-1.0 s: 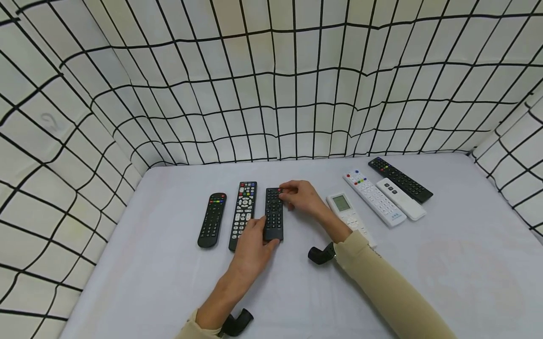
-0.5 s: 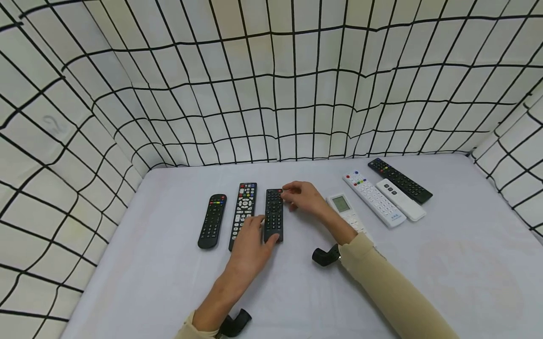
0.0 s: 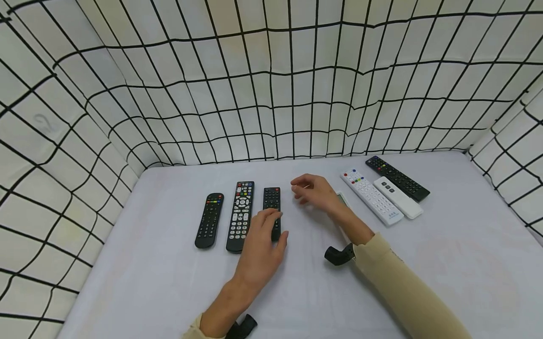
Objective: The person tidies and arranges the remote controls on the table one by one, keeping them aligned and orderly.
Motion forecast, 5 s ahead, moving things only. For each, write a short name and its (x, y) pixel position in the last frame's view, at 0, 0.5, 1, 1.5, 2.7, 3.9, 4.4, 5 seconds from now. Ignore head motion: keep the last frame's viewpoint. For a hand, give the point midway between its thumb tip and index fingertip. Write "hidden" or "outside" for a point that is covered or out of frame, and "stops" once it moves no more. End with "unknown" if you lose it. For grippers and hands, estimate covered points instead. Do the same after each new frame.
left hand: (275, 223) (287, 223) (297, 217) (307, 213) (316, 200) (320, 201) (319, 198) (315, 196)
right hand: (282, 186) (297, 186) (315, 190) (331, 198) (350, 231) (347, 240) (344, 239) (338, 236)

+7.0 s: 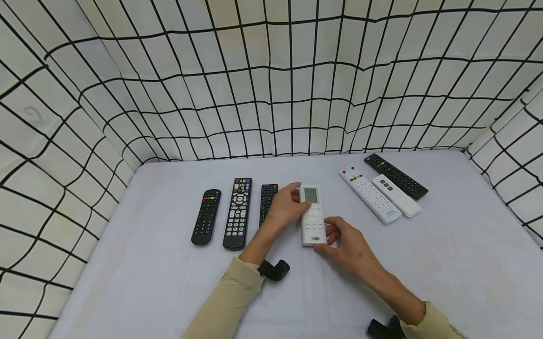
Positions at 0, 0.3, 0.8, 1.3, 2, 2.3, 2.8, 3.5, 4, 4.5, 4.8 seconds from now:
left hand: (294, 193) (293, 193) (291, 191) (292, 191) (293, 193) (293, 193) (292, 193) (304, 186) (322, 185) (329, 183) (331, 182)
right hand: (310, 233) (306, 232) (304, 230) (306, 232) (306, 233) (306, 233) (306, 233) (325, 225) (355, 219) (370, 218) (375, 219)

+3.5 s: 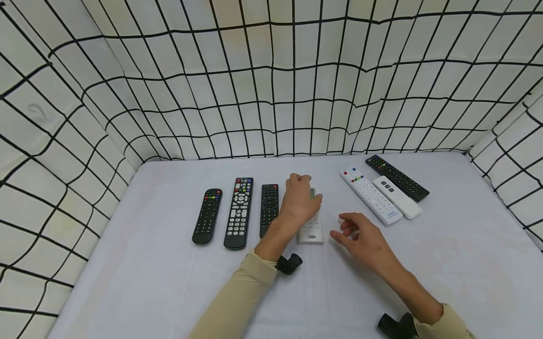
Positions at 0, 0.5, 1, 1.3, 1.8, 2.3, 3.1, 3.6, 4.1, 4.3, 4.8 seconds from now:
long white remote with colored buttons: (371, 195) (371, 195) (371, 195) (371, 195) (372, 194) (374, 198) (370, 202) (365, 202) (362, 205) (360, 206) (356, 209)
left hand: (305, 186) (324, 186) (330, 183) (332, 182) (333, 179) (336, 179) (337, 180) (338, 180) (336, 181) stops
right hand: (326, 225) (356, 220) (371, 219) (376, 220) (379, 221) (381, 221) (376, 227) (366, 227) (361, 230) (359, 231) (353, 233)

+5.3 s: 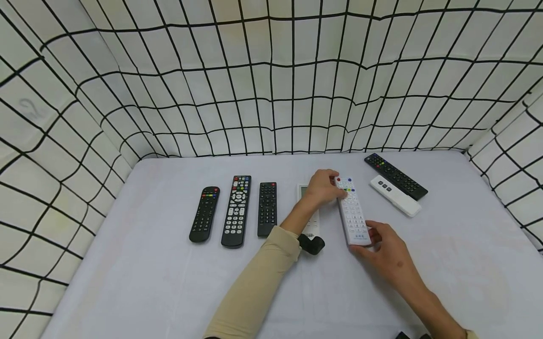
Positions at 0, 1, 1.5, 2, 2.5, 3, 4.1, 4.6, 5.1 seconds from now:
left hand: (331, 184) (329, 187) (329, 187) (331, 185) (346, 180) (355, 181) (367, 189) stops
right hand: (348, 235) (344, 239) (343, 238) (345, 232) (367, 223) (384, 217) (405, 216) (408, 216) (403, 216)

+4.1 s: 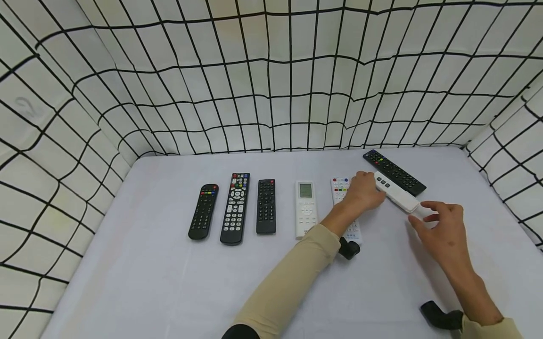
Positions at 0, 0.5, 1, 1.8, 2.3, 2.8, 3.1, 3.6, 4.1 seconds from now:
small white remote with dark buttons: (395, 192) (396, 191) (396, 192) (397, 193) (397, 195) (397, 198) (395, 199) (389, 200) (387, 205)
right hand: (403, 212) (406, 213) (401, 212) (400, 206) (399, 210) (394, 214) (390, 216) (383, 219) (381, 224)

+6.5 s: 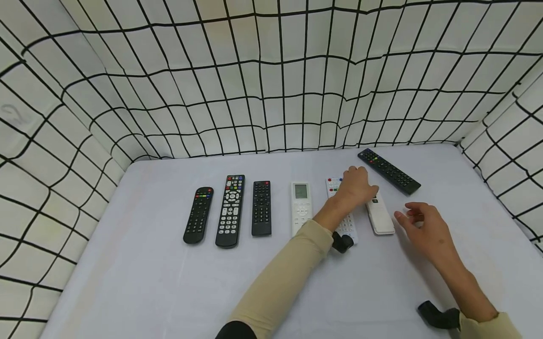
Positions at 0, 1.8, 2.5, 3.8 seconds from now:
long slim black remote: (389, 171) (391, 172) (394, 176) (410, 196)
left hand: (357, 181) (354, 161) (358, 158) (379, 172)
right hand: (388, 210) (402, 191) (402, 195) (411, 220)

